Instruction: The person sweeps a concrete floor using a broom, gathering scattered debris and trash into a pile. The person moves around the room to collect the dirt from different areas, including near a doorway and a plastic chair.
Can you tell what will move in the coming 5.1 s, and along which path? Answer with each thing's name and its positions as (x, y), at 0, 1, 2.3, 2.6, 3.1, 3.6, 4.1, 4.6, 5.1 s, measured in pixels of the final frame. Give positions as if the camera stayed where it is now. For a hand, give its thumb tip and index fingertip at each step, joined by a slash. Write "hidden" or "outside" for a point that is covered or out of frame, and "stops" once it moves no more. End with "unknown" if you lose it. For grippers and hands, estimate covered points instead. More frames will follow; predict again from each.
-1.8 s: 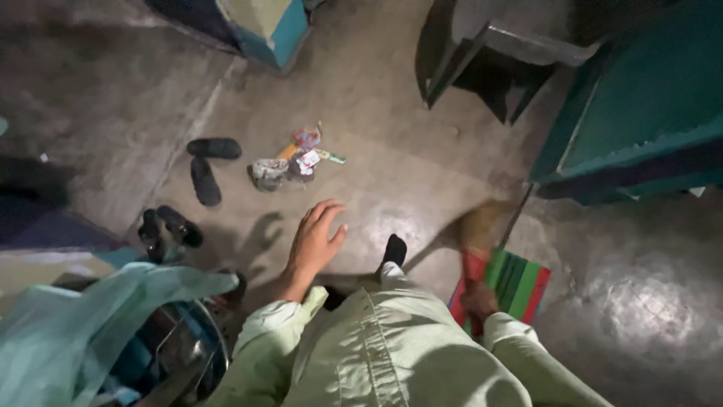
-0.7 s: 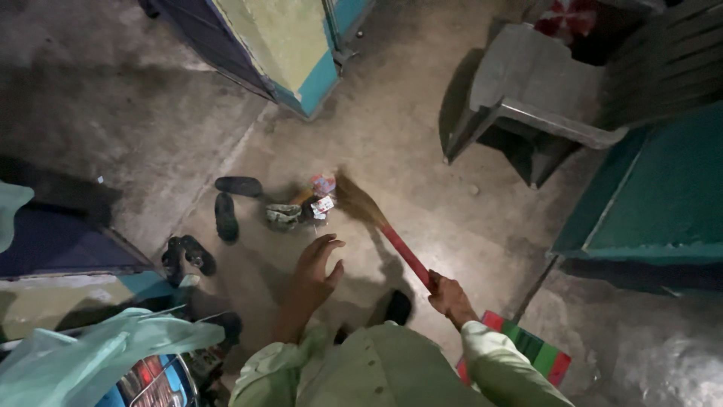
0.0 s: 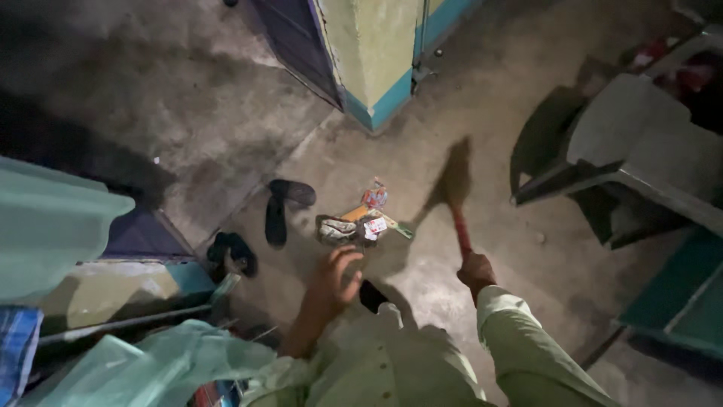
grass broom with red handle: (459, 220) (374, 161) (411, 260) (417, 234) (512, 288) (528, 325) (478, 315) (482, 318) (484, 311)
left hand: (358, 275)/(357, 255) (328, 255)/(314, 233) (307, 263)/(299, 245) (346, 276)/(335, 258) (424, 309)/(413, 291) (429, 334)/(421, 315) (426, 385)/(415, 365) (414, 387)/(403, 370) (398, 387)/(384, 373)
right hand: (465, 269)/(469, 255) (419, 201)/(418, 186) (437, 279)/(446, 290) (463, 264)/(461, 266) (575, 345)/(569, 329) (597, 383)/(594, 367) outside outside (582, 376)/(588, 371)

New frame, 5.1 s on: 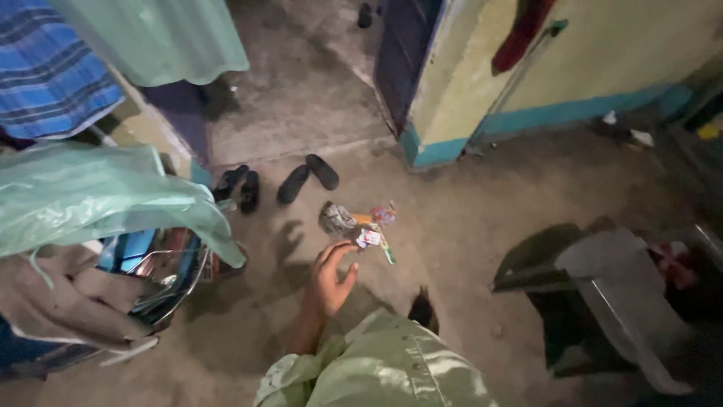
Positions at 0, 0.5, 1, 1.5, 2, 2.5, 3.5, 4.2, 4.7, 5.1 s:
grass broom with red handle: (429, 311) (423, 293) (434, 223) (457, 215) (443, 197) (432, 237) (381, 322) (306, 324) (338, 263) (398, 233)
pile of wrappers and litter: (361, 226) (361, 226) (361, 224) (365, 220) (363, 217) (369, 215) (355, 217) (355, 217) (355, 217) (377, 210)
left hand: (355, 266)/(353, 247) (351, 266)/(352, 246) (387, 235)/(387, 217) (427, 205)/(424, 182) (422, 211)/(416, 193) (438, 192)/(433, 174) (394, 301)/(382, 285) outside outside/(310, 397) (372, 343)/(360, 321)
right hand: (480, 398)/(487, 402) (458, 317)/(454, 325) (462, 273)/(459, 260) (467, 232)/(479, 246) (486, 239)/(478, 233) (508, 269)/(480, 260) (452, 307)/(441, 309) (360, 328)/(351, 324) (369, 286)/(366, 286) (430, 260)/(427, 258)

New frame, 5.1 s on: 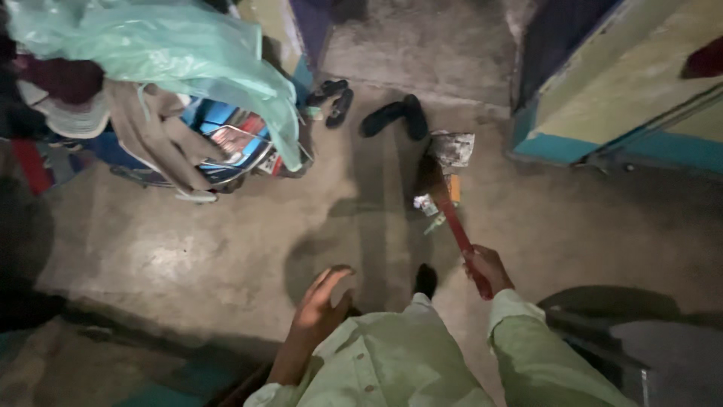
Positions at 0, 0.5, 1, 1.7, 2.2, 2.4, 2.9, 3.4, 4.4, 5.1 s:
grass broom with red handle: (446, 209) (468, 216) (460, 245) (513, 185) (489, 266) (502, 247) (518, 197) (515, 267) (472, 325) (461, 294)
pile of wrappers and litter: (445, 177) (464, 172) (463, 174) (470, 170) (473, 169) (471, 170) (482, 156) (471, 159) stops
left hand: (352, 293)/(350, 269) (414, 256)/(416, 232) (442, 253)/(438, 232) (445, 256)/(446, 233) (466, 247)/(467, 225) (456, 255)/(457, 232) (455, 255)/(454, 234) (465, 237)/(465, 217) (378, 257)/(382, 243) (362, 238)/(366, 225)
right hand: (464, 251)/(463, 248) (529, 299)/(524, 286) (525, 291)/(517, 278) (547, 242)/(546, 232) (559, 317)/(557, 315) (563, 297)/(563, 299) (571, 257)/(570, 246) (583, 316)/(569, 301) (512, 397)/(507, 383) (525, 359)/(519, 342)

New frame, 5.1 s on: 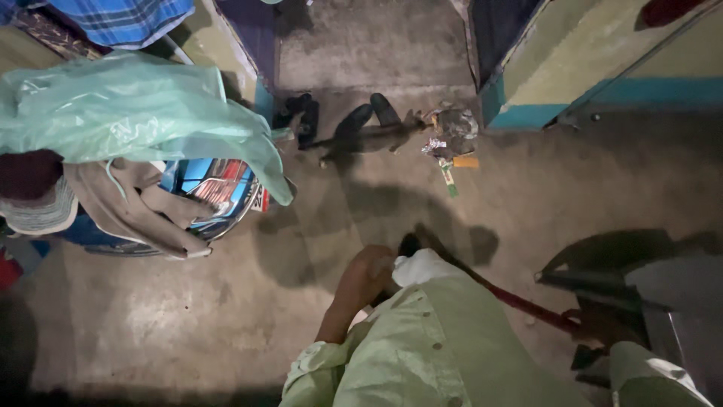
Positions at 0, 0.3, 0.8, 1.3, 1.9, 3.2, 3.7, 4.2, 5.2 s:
grass broom with red handle: (488, 287) (481, 264) (468, 224) (460, 222) (451, 224) (386, 126) (373, 162) (396, 226) (486, 252)
left hand: (391, 266)/(392, 252) (374, 196)/(374, 182) (348, 107)/(349, 96) outside outside outside outside outside/(514, 2) (498, 138)/(516, 134)
right hand: (567, 338)/(556, 322) (552, 285)/(547, 279) (532, 224)/(535, 230) (483, 238)/(484, 251) (423, 252)/(432, 264) (327, 56)/(322, 75) (307, 102)/(306, 122) (332, 188)/(331, 208) (443, 294)/(451, 295)

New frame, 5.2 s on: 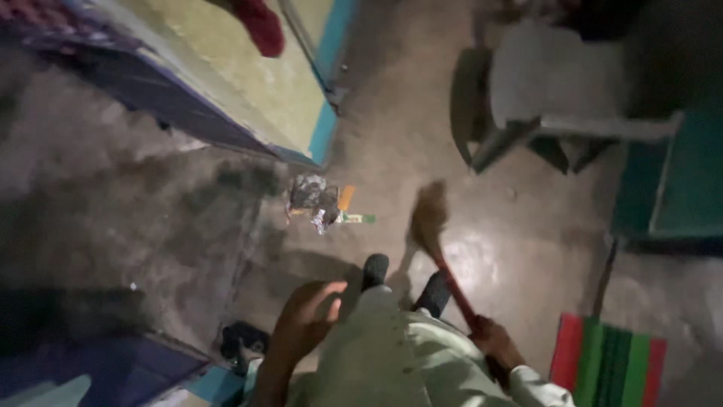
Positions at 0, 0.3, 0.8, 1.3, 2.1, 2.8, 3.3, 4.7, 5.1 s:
grass broom with red handle: (442, 266) (414, 211) (360, 211) (289, 175) (339, 183) (292, 170) (314, 153) (349, 227) (405, 272)
pile of wrappers and litter: (323, 205) (314, 197) (287, 199) (242, 200) (258, 196) (240, 176) (232, 172) (244, 192) (244, 192)
left hand: (340, 302)/(342, 283) (303, 331)/(299, 314) (277, 268)/(268, 251) (272, 282)/(258, 273) (420, 230)/(402, 236) (352, 213)/(328, 216) (384, 204)/(364, 208) (390, 188)/(372, 190) (434, 290)/(415, 299)
right hand: (472, 335)/(474, 320) (468, 274)/(470, 255) (390, 228)/(398, 229) (320, 170)/(327, 175) (360, 141)/(352, 148) (336, 104)/(331, 111) (342, 111)/(337, 108) (382, 170)/(369, 185) (410, 226)/(407, 223)

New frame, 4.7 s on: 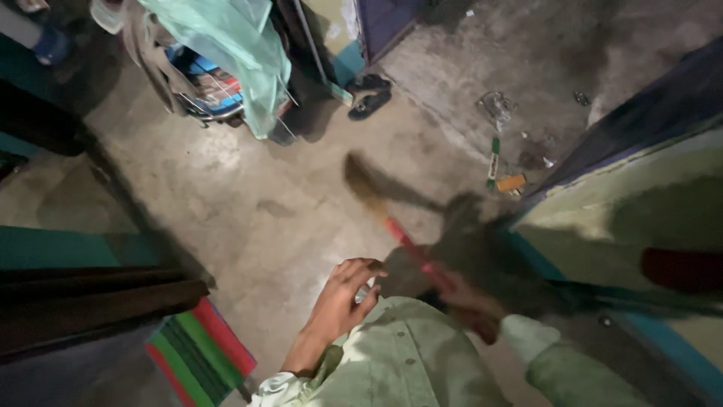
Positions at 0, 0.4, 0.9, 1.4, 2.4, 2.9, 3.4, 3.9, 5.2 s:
grass broom with red handle: (394, 228) (332, 256) (289, 192) (301, 151) (346, 152) (338, 146) (388, 88) (424, 84) (417, 21)
left hand: (376, 291)/(382, 274) (274, 276)/(275, 257) (197, 219)/(199, 204) (194, 175)/(201, 162) (251, 114)/(259, 103) (268, 86)/(278, 73) (280, 34)/(289, 21) (327, 9)/(334, 0) (353, 27)/(353, 17)
right hand: (429, 289)/(425, 268) (364, 283)/(372, 281) (329, 241)/(330, 220) (305, 179)/(306, 179) (344, 195)/(354, 200) (347, 203)/(359, 195) (376, 145)/(386, 146) (427, 128)/(434, 122) (474, 50)/(467, 46)

